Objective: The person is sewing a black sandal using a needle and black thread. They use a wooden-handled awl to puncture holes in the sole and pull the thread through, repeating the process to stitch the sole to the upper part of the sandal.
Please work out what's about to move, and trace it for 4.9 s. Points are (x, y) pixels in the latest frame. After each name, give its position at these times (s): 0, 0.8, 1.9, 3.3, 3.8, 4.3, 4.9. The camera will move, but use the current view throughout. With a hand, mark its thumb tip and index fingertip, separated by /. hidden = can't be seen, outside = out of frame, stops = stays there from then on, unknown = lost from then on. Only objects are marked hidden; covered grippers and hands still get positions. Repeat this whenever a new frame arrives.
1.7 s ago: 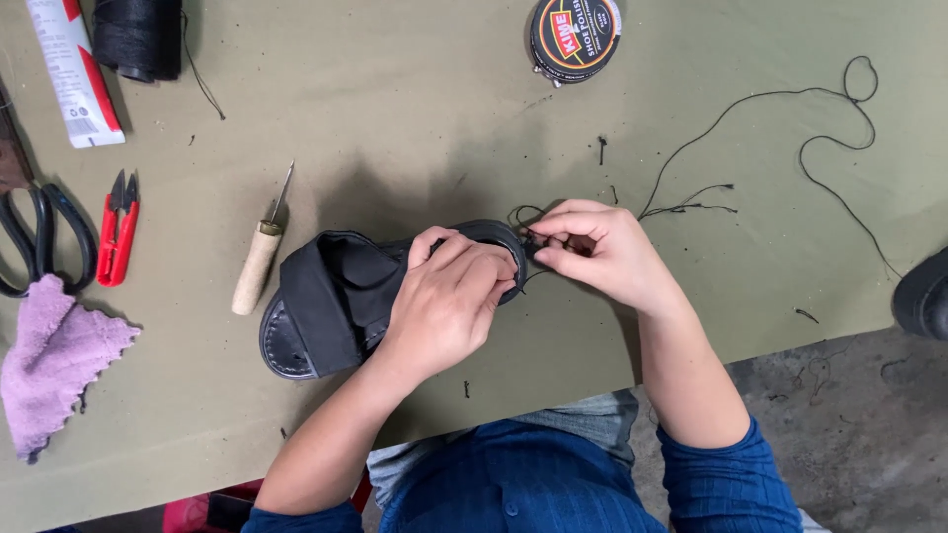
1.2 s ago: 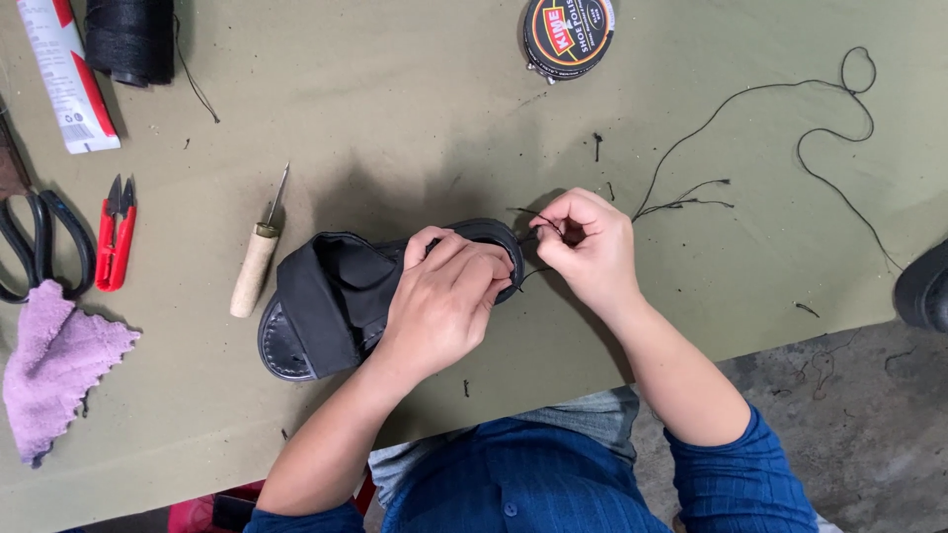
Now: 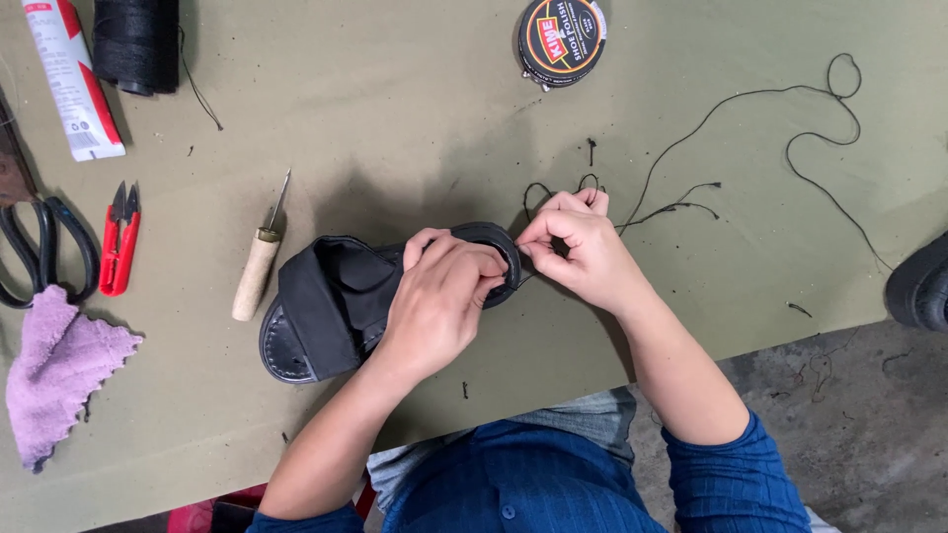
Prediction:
black sandal: (378, 302) (384, 298) (383, 299) (402, 300) stops
long black thread: (625, 225) (644, 213) (632, 219) (581, 242) (572, 256) (626, 220) (617, 220)
left hand: (501, 273)/(494, 275) (483, 275)/(489, 246) (477, 281)/(471, 284) (524, 228)/(523, 238) (529, 247)/(524, 244) (527, 223)/(514, 223) (526, 213)/(509, 219)
right hand: (525, 244)/(526, 248) (551, 245)/(555, 245) (560, 236)/(534, 216) (585, 223)/(597, 233) (578, 272)/(589, 270) (560, 236)/(569, 247) (547, 242)/(560, 255)

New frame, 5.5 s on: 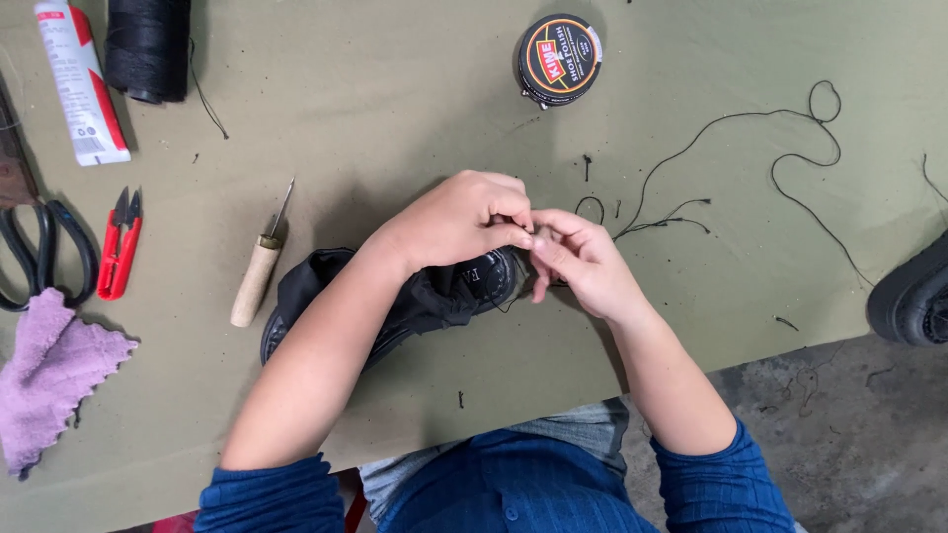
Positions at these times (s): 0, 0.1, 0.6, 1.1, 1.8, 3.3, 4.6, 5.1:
black sandal: (406, 308) (406, 308) (378, 318) (383, 314) (380, 311) (377, 313) (375, 309) (373, 304)
left hand: (532, 237)/(520, 239) (534, 240)/(517, 238) (487, 298)/(483, 268) (476, 292)/(473, 291) (461, 281)/(467, 283) (455, 274)/(462, 278) (442, 284)/(466, 231) (443, 281)/(468, 226)
right hand: (532, 244)/(515, 228) (523, 260)/(512, 244) (525, 236)/(523, 244) (530, 230)/(525, 243) (533, 230)/(530, 243) (536, 224)/(531, 232) (492, 314)/(508, 310) (510, 321)/(518, 342)

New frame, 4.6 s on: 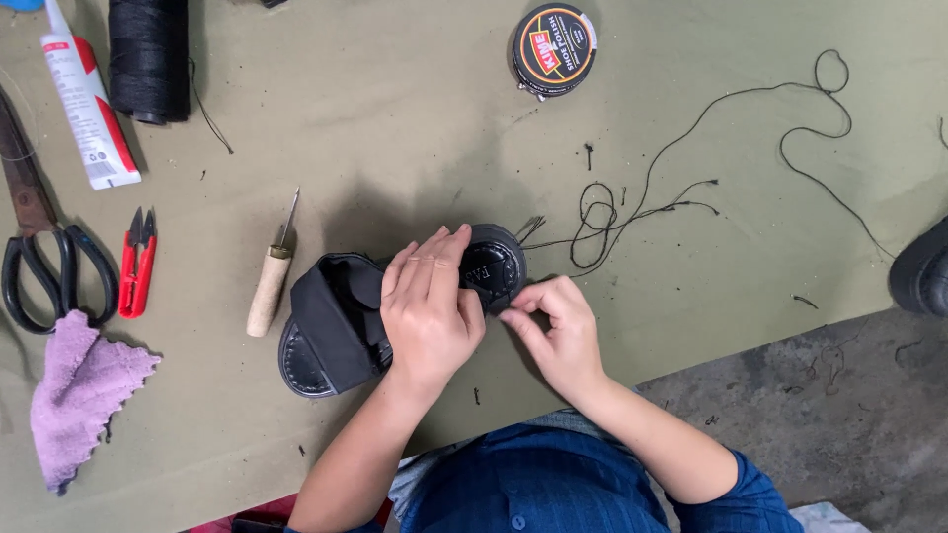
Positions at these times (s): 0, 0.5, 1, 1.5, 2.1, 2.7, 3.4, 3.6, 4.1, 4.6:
black sandal: (382, 312) (380, 308) (379, 305) (400, 295) (416, 282) (411, 276) stops
long black thread: (604, 234) (600, 229) (595, 229) (624, 191) (629, 195) (625, 201) (633, 190) (626, 196) stops
left hand: (448, 284)/(468, 230) (449, 281)/(470, 225) (448, 277)/(468, 220) (506, 288)/(530, 274) (534, 285)/(539, 291) (535, 283)/(533, 292) (516, 292)/(526, 302) (516, 291)/(526, 301) (518, 299)/(533, 305) (516, 296)/(535, 299)
right hand: (500, 311)/(517, 305) (518, 317)/(528, 337) (510, 334)/(524, 346) (582, 255)/(565, 251) (534, 235)/(536, 241) (525, 261)/(525, 232) (544, 206)/(528, 212) (527, 256)/(521, 228) (534, 233)/(533, 234) (532, 239)/(526, 246)

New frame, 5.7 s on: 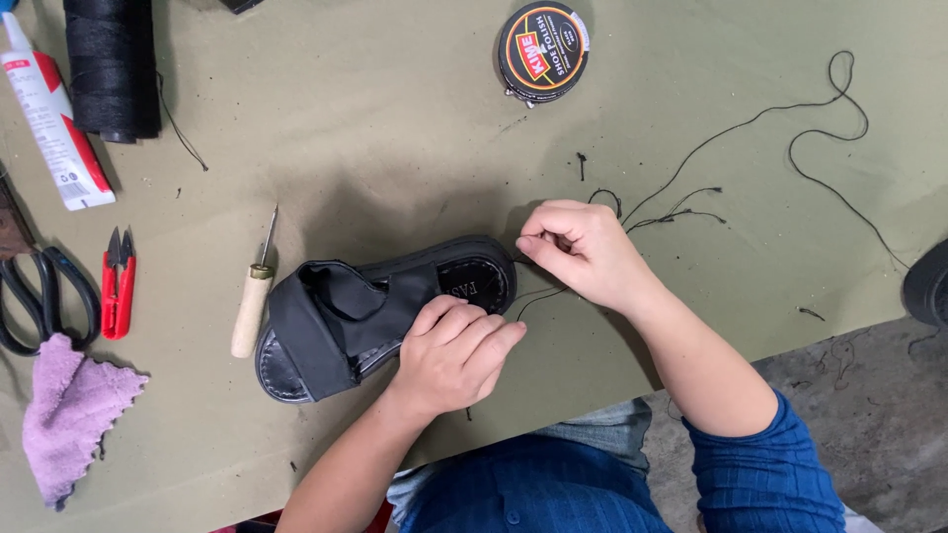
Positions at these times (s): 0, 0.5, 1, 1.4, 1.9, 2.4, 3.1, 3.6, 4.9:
black sandal: (382, 317) (382, 319) (383, 323) (383, 328) (379, 324) (375, 319) (373, 311) (371, 284) (382, 310)
long black thread: (622, 225) (622, 232) (631, 227) (626, 230) (644, 222) (620, 236) (608, 235) (602, 224) (619, 247)
left hand: (500, 335)/(520, 329) (503, 341)/(523, 329) (498, 337)/(524, 334) (492, 337)/(522, 337) (493, 349)/(521, 358) (483, 361)/(495, 359) (478, 367)/(495, 385) (431, 342)/(442, 375) (504, 313)/(469, 319)
right hand: (521, 239)/(527, 255) (519, 242)/(533, 270) (521, 259)/(516, 238) (523, 259)/(537, 270) (565, 229)/(539, 207) (529, 262)/(539, 283) (524, 223)/(529, 253) stops

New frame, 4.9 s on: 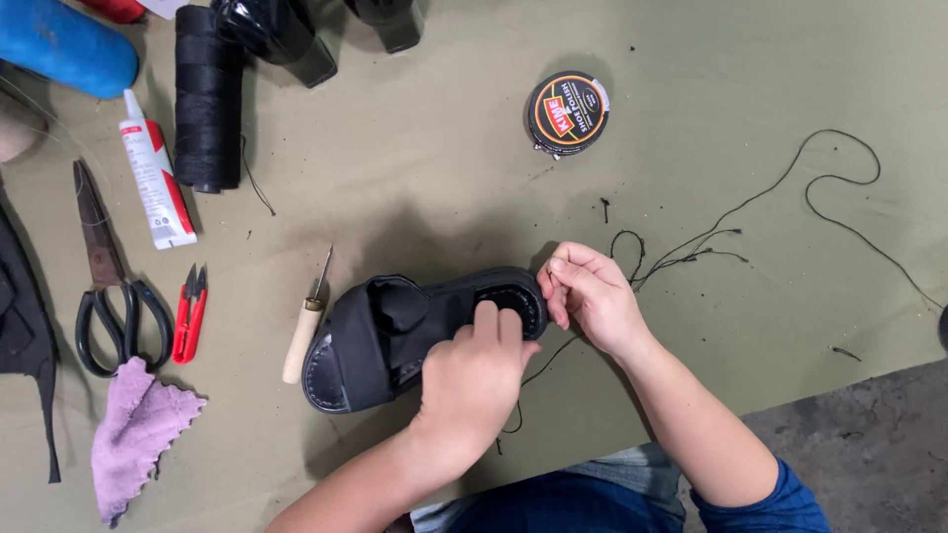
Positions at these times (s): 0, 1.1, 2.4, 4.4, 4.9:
long black thread: (637, 281) (647, 277) (659, 272) (781, 264) (748, 222)
left hand: (530, 344)/(498, 347) (494, 349)/(482, 362) (499, 351)/(487, 361) outside (244, 500)/(242, 455)
right hand: (552, 263)/(558, 289) (551, 261)/(557, 287) (567, 257)/(569, 244) unknown

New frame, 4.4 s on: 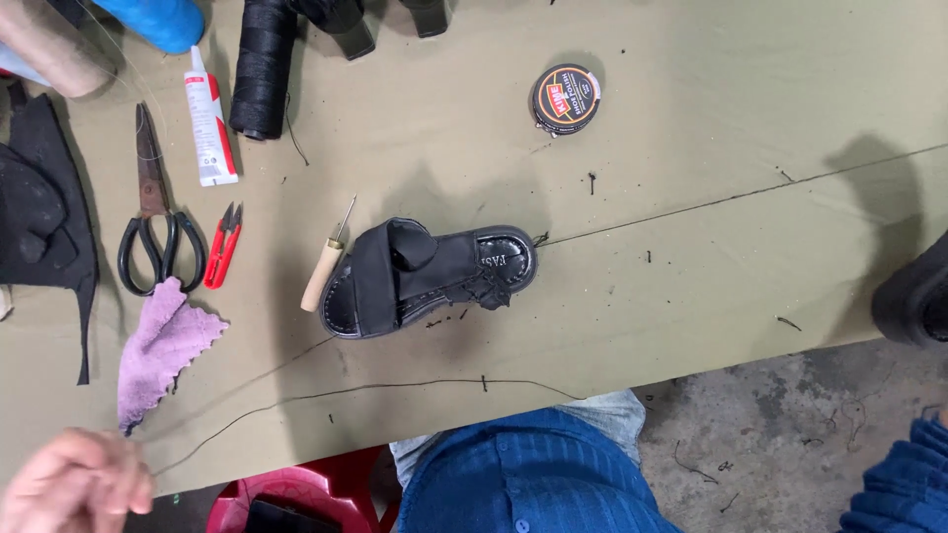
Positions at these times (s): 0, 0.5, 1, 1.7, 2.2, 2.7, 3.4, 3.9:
black sandal: (427, 278) (427, 278) (437, 275) (438, 273) (439, 269) (440, 268) (397, 266) (397, 266)
long black thread: (711, 203) (703, 194) (705, 194) (666, 228) (721, 217) (717, 220) (707, 229) (652, 238)
wooden-handled awl: (326, 264) (326, 264) (326, 264) (326, 264) (326, 264) (335, 255) (390, 174) (390, 174)
left hand: (86, 479)/(107, 474) (265, 391)/(264, 359) (452, 240)/(431, 205) (448, 233)/(430, 215) (444, 231)/(424, 214) (438, 235)/(417, 225) (665, 238)/(690, 172) (604, 243)/(620, 258)

